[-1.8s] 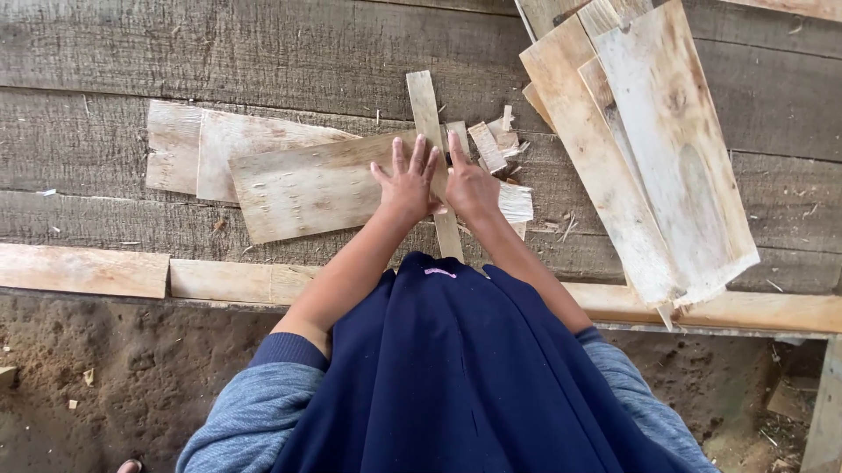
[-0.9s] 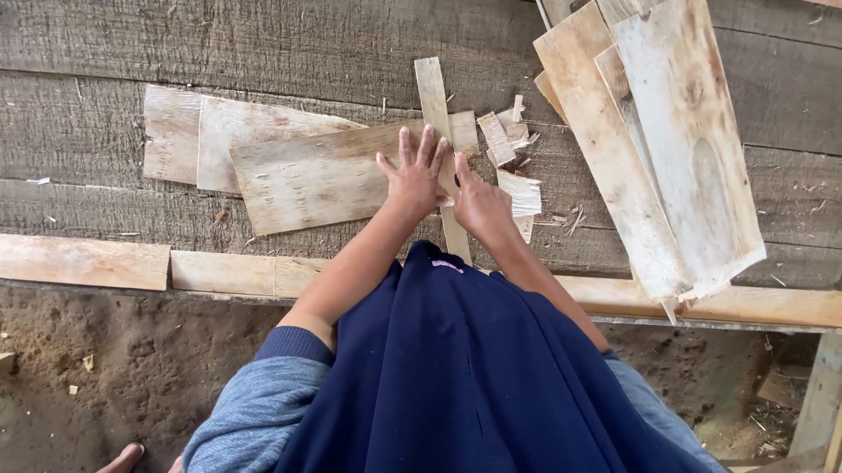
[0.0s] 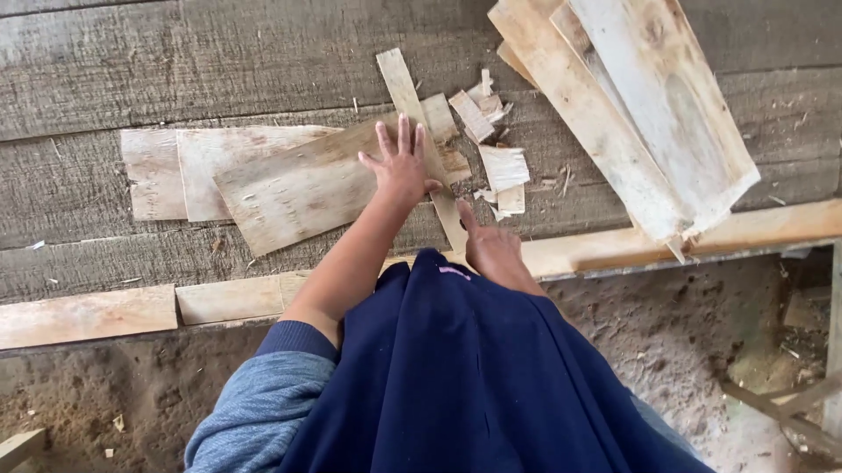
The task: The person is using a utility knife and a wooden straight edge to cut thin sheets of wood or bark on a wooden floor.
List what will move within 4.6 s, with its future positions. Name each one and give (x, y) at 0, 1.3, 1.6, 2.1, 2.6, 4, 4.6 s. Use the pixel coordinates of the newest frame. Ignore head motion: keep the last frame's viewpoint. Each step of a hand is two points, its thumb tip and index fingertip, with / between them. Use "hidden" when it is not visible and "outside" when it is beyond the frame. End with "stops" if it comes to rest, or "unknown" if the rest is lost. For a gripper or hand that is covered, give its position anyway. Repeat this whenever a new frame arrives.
red utility knife: (464, 223) (523, 162) stops
wooden straight edge: (424, 151) (418, 153) (418, 151) (420, 153) (420, 153) (423, 122) (493, 113)
small tan veneer offcut: (439, 117) (433, 120) (445, 113) (471, 100) stops
left hand: (439, 186)/(419, 128) (430, 191)/(414, 135) (430, 191)/(414, 136) (432, 189)/(415, 131) (431, 188)/(416, 132) (413, 163)/(398, 118) (400, 118)/(390, 122)
right hand: (483, 242)/(466, 207) (431, 134)/(441, 125) (419, 134)/(424, 127) (451, 178)/(456, 161) (434, 175)/(455, 165) (436, 186)/(452, 166) (448, 159)/(455, 151)

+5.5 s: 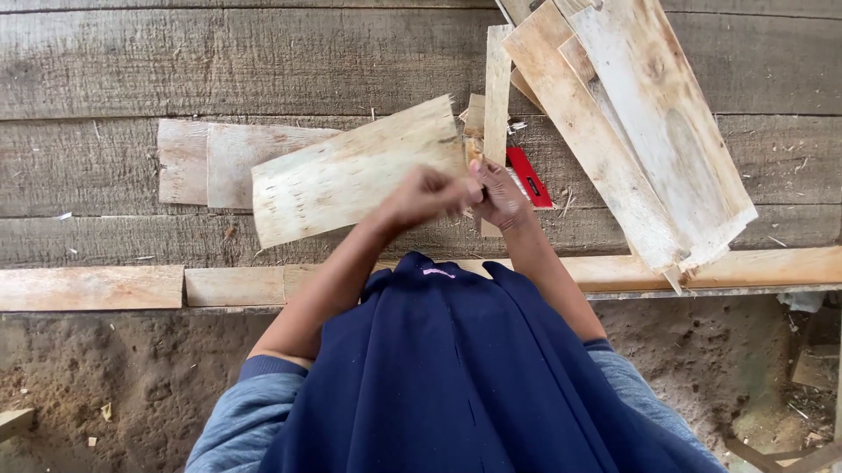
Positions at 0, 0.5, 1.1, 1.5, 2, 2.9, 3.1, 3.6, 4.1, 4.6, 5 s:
red utility knife: (528, 176) (528, 176) (528, 176) (528, 176) (512, 157) (425, 142) (423, 141) (430, 157) (437, 178) (444, 209) (449, 226)
short tan veneer sheet: (358, 171) (324, 144) (316, 174) (323, 170) (325, 180) stops
left hand: (471, 189)/(462, 210) (416, 169)/(419, 196) (430, 190)/(429, 193) (419, 184)/(426, 194) (447, 204)/(449, 203) (416, 180)/(407, 139) (417, 180)/(408, 140) (419, 180)/(409, 140) (424, 178)/(416, 146) (429, 190)/(415, 143) (433, 189)/(414, 142)
right hand: (473, 158)/(473, 163) (455, 173)/(461, 174) (446, 184)/(449, 185) (453, 170)/(474, 159) (507, 175)/(517, 156) (438, 166)/(433, 130) (441, 170)/(431, 128) (447, 190)/(437, 147) (450, 203)/(447, 168) (450, 227)/(451, 196) (460, 249)/(457, 215)

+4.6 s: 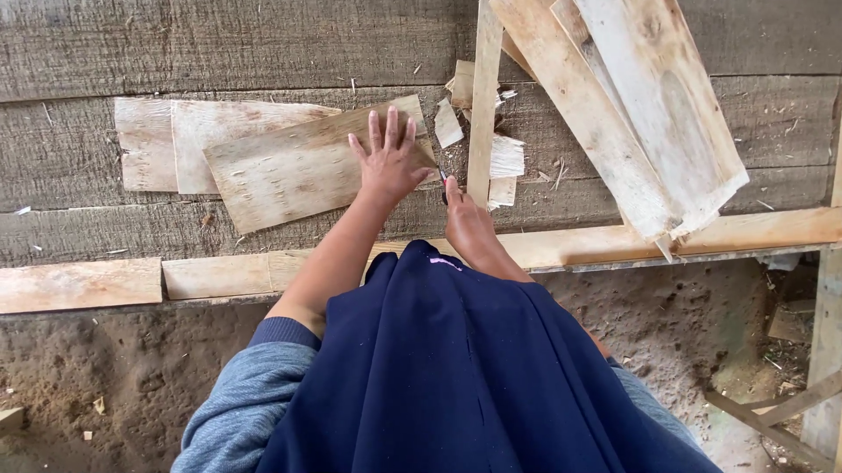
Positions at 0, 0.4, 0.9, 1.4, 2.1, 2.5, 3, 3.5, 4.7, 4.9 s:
red utility knife: (445, 191) (450, 208) (446, 151) (475, 139) (499, 146) (425, 163) (503, 144) (497, 147) (616, 125) (646, 115)
wooden straight edge: (483, 99) (483, 99) (483, 99) (483, 99) (514, 76) (406, 98) (498, 81) (476, 79) (511, 105) (511, 105)
short tan veneer sheet: (317, 166) (317, 166) (317, 166) (325, 144) (233, 190) stops
long knotted veneer sheet: (658, 84) (658, 84) (658, 84) (658, 84) (658, 84) (658, 84) (658, 84) (658, 84) (708, 97) (736, 97)
white ribbed veneer scrap: (507, 158) (507, 158) (507, 158) (507, 158) (507, 158) (507, 158) (532, 145) (520, 129) stops
left hand: (428, 171)/(411, 120) (432, 170)/(411, 120) (418, 185)/(413, 193) (434, 225)/(435, 227) (429, 189)/(434, 184) (405, 182)/(408, 176) (404, 179)/(408, 170) (430, 169)/(439, 163) (585, 159)/(591, 145) (596, 147)/(594, 134)
right hand: (452, 209)/(452, 176) (462, 231)/(458, 195) (440, 166)/(448, 146) (466, 142)/(471, 132) (496, 162)/(513, 153) (434, 178)/(442, 170) (507, 161)/(512, 159) (498, 165)/(508, 157) (617, 125)/(632, 118) (641, 112)/(661, 107)

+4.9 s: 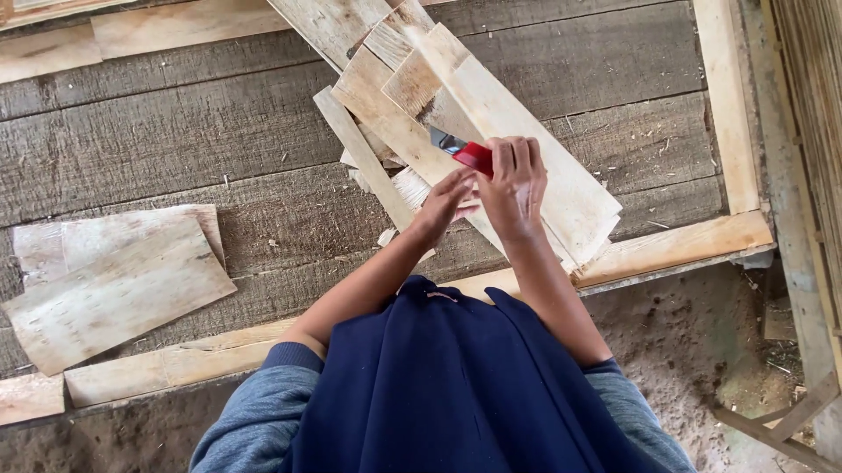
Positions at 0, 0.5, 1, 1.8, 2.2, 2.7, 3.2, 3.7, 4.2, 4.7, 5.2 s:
red utility knife: (471, 155) (485, 146) (405, 189) (394, 204) (351, 244) (338, 261) (356, 248) (390, 214) (403, 205) (341, 197) (325, 187)
wooden straight edge: (367, 163) (367, 163) (367, 163) (352, 152) (314, 174) (309, 199) (314, 207) stops
long knotted veneer sheet: (497, 138) (423, 122) (251, 220) (233, 240) stops
left hand: (471, 182)/(474, 168) (376, 146)/(378, 131) (235, 182)/(246, 182) (326, 234)/(318, 200) (314, 223)/(300, 187) (325, 231)/(316, 194) (328, 232)/(317, 193) (329, 236)/(319, 193) stops
right hand: (481, 149)/(486, 144) (461, 165)/(468, 165) (394, 200)/(394, 192) (398, 215)/(407, 194) (354, 254)/(357, 224) (333, 276)/(346, 232) (343, 260)/(350, 233) (374, 224)/(379, 212) (386, 206)/(393, 199) (329, 206)/(347, 200) (321, 203)/(337, 192)

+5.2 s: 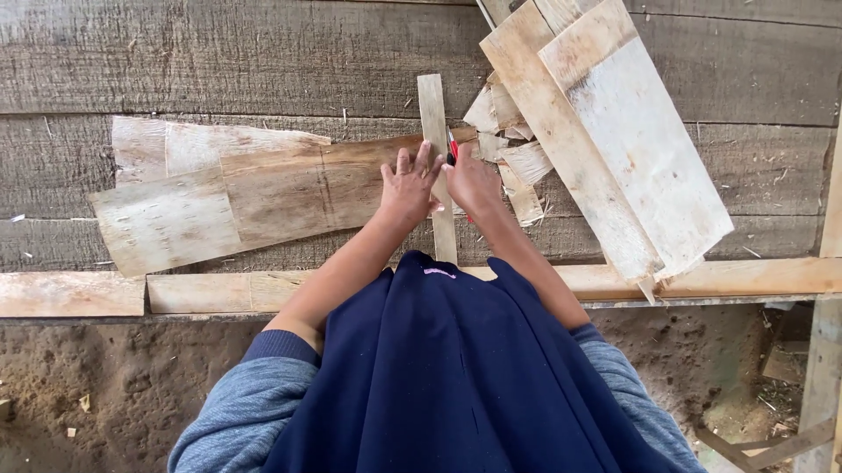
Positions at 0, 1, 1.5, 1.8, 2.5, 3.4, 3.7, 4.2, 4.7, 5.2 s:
red utility knife: (454, 152) (457, 188) (464, 228) (477, 233) (449, 155) (454, 197) (458, 210) (464, 229) (455, 163) (449, 162)
right hand: (447, 167)/(462, 161) (455, 204)/(467, 193) (465, 249)/(473, 240) (470, 246)/(481, 223) (451, 170)/(451, 132) (464, 216)/(459, 179) (468, 238)/(460, 201) (472, 262)/(463, 226) (454, 173)/(460, 132) (451, 175)/(452, 137)

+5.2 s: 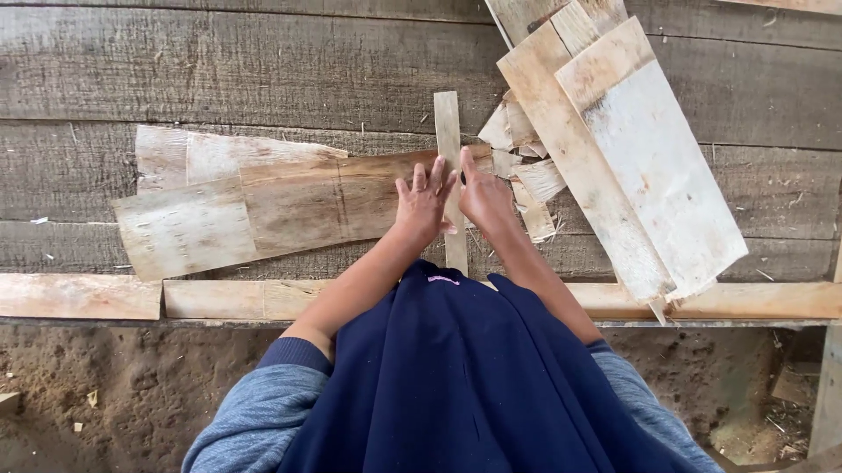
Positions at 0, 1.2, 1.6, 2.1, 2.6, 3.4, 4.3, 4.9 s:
red utility knife: (463, 177) hidden (489, 263) (580, 248) stops
wooden straight edge: (451, 184) (452, 191) (453, 185) (463, 186) (519, 155) (527, 164) stops
long knotted veneer sheet: (362, 200) (362, 200) (362, 200) (362, 200) (369, 204) (376, 217) (369, 221) (366, 209)
left hand: (450, 230)/(453, 175) (448, 231)/(451, 177) (450, 228)/(452, 173) (451, 185)/(449, 154) (448, 156)/(429, 160) (479, 182)/(451, 178) (473, 184)/(444, 178) (461, 232)/(457, 175)
right hand: (462, 188)/(463, 150) (476, 259)/(469, 220) (486, 273)/(479, 235) (447, 245)/(462, 197) (504, 203)/(516, 188) (488, 205)/(492, 197) stops

